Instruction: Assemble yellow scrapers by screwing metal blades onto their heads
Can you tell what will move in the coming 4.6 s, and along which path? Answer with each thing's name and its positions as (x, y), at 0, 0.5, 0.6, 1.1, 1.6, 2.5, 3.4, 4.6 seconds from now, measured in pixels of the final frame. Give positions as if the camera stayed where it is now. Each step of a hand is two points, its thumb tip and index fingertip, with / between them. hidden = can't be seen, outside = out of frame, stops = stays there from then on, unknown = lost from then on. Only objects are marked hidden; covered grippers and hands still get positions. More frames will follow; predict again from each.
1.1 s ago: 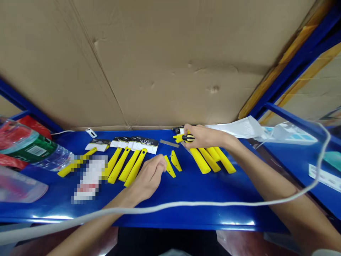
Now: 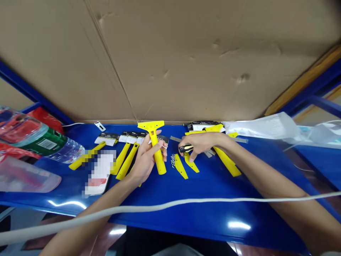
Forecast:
black and yellow screwdriver: (186, 149) (188, 146) (189, 146) (203, 132) (201, 110) (178, 136) (186, 128) (202, 109)
yellow T-shaped scraper handle: (156, 145) (159, 147) (159, 147) (160, 152) (160, 157) (154, 159) (151, 156) (162, 167)
yellow clamp plate: (191, 164) (192, 162) (191, 162) (189, 142) (180, 117) (158, 133) (155, 133) (173, 145)
metal scraper blade: (175, 139) (175, 139) (175, 139) (175, 139) (175, 139) (175, 139) (175, 139) (183, 115)
left hand: (165, 142)/(162, 129) (167, 144)/(164, 132) (167, 144)/(165, 132) (172, 147)/(168, 138) (170, 145)/(169, 142) (161, 137)/(169, 138) (156, 137)/(160, 142) (173, 146)/(176, 154)
right hand: (188, 165)/(184, 157) (188, 159)/(186, 153) (188, 159)/(189, 153) (194, 144)/(198, 143) (182, 120)/(181, 118) (169, 136)/(166, 140) (181, 137)/(182, 132) (181, 117)/(188, 118)

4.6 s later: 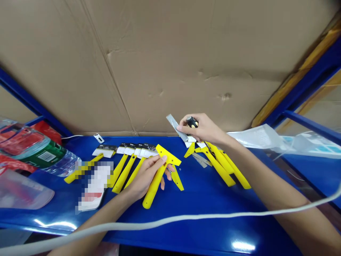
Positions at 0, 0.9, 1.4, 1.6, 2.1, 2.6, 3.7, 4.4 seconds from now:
black and yellow screwdriver: (192, 123) (180, 137) (180, 139) (179, 140) (179, 141) (181, 139) (187, 164) (190, 180)
yellow T-shaped scraper handle: (158, 176) (160, 182) (159, 180) (158, 178) (157, 175) (154, 170) (158, 178) (161, 190)
yellow clamp plate: (168, 155) (175, 163) (172, 159) (170, 157) (166, 154) (158, 149) (168, 158) (171, 164)
metal scraper blade: (177, 128) (167, 146) (169, 150) (168, 150) (166, 149) (158, 144) (169, 152) hidden
left hand: (168, 156)/(171, 165) (175, 165)/(176, 174) (171, 160)/(174, 169) (168, 156)/(173, 165) (166, 155)/(171, 163) (158, 152)/(165, 157) (167, 158)/(168, 163) (172, 167)/(175, 167)
right hand: (175, 130)/(181, 130) (169, 146)/(170, 146) (169, 152)/(167, 147) (168, 152)/(167, 147) (168, 153)/(167, 150) (168, 149)/(169, 149) (184, 167)/(184, 169) (187, 176)/(175, 172)

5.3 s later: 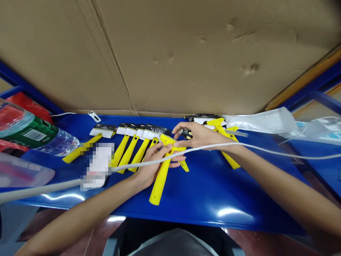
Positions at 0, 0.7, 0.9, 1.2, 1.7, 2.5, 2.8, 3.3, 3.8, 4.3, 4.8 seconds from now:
black and yellow screwdriver: (185, 134) (187, 130) (187, 131) (191, 132) (183, 138) (186, 136) (188, 137) (196, 126) (186, 133) stops
yellow T-shaped scraper handle: (163, 171) (166, 168) (166, 169) (165, 165) (165, 158) (168, 159) (169, 158) (167, 156) (170, 162) stops
yellow clamp plate: (172, 143) (176, 144) (176, 144) (171, 141) hidden hidden hidden (161, 131) (165, 137) stops
metal scraper blade: hidden hidden hidden hidden hidden (162, 128) (164, 128) (161, 128) (164, 132) stops
left hand: (175, 144)/(173, 147) (177, 145)/(179, 145) (177, 146)/(178, 146) (175, 143)/(172, 144) (163, 135)/(166, 135) (164, 133)/(170, 131) (164, 134)/(172, 133) (166, 134)/(168, 132) (174, 140)/(172, 138) stops
right hand: (175, 143)/(174, 136) (178, 138)/(176, 141) (178, 138)/(175, 141) (179, 143)/(180, 140) (176, 140)/(173, 143) (176, 138)/(174, 136) (179, 140)/(179, 140) (182, 130)/(183, 131) (176, 137)/(176, 138) (177, 138)/(175, 136) (176, 140)/(174, 136)

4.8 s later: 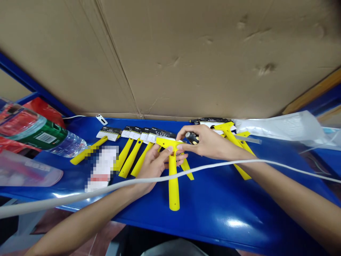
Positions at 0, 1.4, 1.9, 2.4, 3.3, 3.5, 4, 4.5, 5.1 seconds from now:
black and yellow screwdriver: (192, 138) (186, 153) (186, 152) (189, 146) (195, 135) (188, 143) (187, 141) (193, 139) (196, 133)
yellow T-shaped scraper handle: (173, 171) (168, 163) (167, 163) (166, 160) (170, 172) (170, 180) (171, 180) (170, 177) (164, 162)
yellow clamp plate: (169, 144) (168, 139) (166, 137) (162, 136) (177, 147) (179, 154) (181, 156) (181, 153) (176, 141)
metal scraper blade: (169, 139) (167, 134) (166, 133) (162, 131) (176, 142) (177, 143) (180, 146) (183, 149) (174, 133)
left hand: (176, 147)/(175, 146) (170, 142)/(169, 143) (169, 140)/(168, 141) (167, 138)/(166, 139) (180, 151)/(177, 151) (184, 157)/(180, 158) (186, 158)/(184, 156) (185, 155)/(183, 155) (177, 148)/(171, 133)
right hand: (180, 146)/(178, 143) (183, 156)/(183, 157) (182, 154)/(180, 154) (182, 150)/(182, 150) (180, 141)/(180, 143) (175, 152)/(176, 154) (175, 150)/(176, 148) (175, 146)/(176, 138) (177, 143)/(181, 143)

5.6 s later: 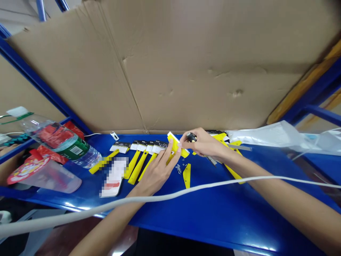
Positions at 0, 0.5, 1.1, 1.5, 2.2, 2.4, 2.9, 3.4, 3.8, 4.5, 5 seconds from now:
black and yellow screwdriver: (192, 137) (194, 137) (194, 138) (194, 139) (189, 152) (194, 145) (192, 148) (193, 146) (194, 144) (196, 135) (190, 108)
yellow T-shaped scraper handle: (170, 155) (172, 155) (172, 155) (171, 155) (156, 154) (157, 157) (164, 165) (166, 168) (165, 168) (162, 167) (162, 166)
yellow clamp plate: (177, 146) (178, 146) (178, 146) (177, 146) (167, 133) (166, 136) (172, 143) (175, 148) stops
metal scraper blade: (175, 139) (177, 139) (177, 139) (177, 139) (167, 127) (167, 131) (171, 139) (174, 142) stops
left hand: (168, 162)/(181, 148) (170, 162)/(183, 150) (170, 162)/(183, 151) (170, 161)/(181, 152) (160, 141)/(158, 136) (162, 143)/(158, 139) (171, 150)/(167, 148) (174, 154)/(168, 151) (173, 154)/(169, 150) (170, 151)/(166, 147) (168, 151)/(167, 147)
right hand: (179, 147)/(182, 147) (182, 147)/(183, 148) (180, 149)/(186, 148) (178, 149)/(185, 150) (186, 156)/(186, 157) (186, 149)/(188, 149) (186, 151)/(185, 150) (185, 150)/(185, 150) (182, 151)/(185, 152) (181, 145)/(185, 140) (180, 118)/(181, 94)

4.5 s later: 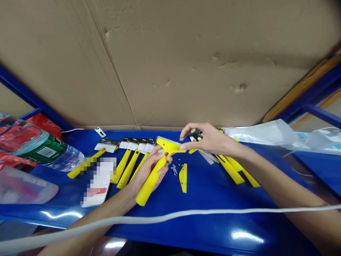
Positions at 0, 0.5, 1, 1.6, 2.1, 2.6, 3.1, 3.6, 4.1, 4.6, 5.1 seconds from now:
black and yellow screwdriver: (196, 135) (202, 103) (188, 112) (183, 117) (180, 119) (183, 116) (186, 120) (190, 119) (189, 119) (193, 120) (191, 122)
yellow T-shaped scraper handle: (157, 171) (157, 169) (157, 168) (156, 169) (154, 166) (153, 165) (153, 166) (154, 167) (152, 165) stops
yellow clamp plate: (170, 146) (171, 147) (170, 145) (169, 145) (166, 143) (165, 142) (165, 143) (167, 143) (164, 140) stops
metal scraper blade: (170, 141) (171, 142) (171, 141) (169, 141) (166, 139) (165, 138) (166, 138) (167, 138) (164, 136) stops
left hand: (166, 152)/(161, 147) (164, 152)/(163, 147) (165, 151)/(160, 147) (163, 151)/(160, 146) (160, 149)/(158, 143) stops
right hand: (179, 146)/(183, 140) (186, 118)/(188, 82) (175, 117)/(178, 97) (172, 125)/(171, 103) (174, 132)/(166, 102) (179, 129)/(173, 105) (176, 134)/(173, 110) (181, 133)/(178, 111) (181, 133)/(175, 101) stops

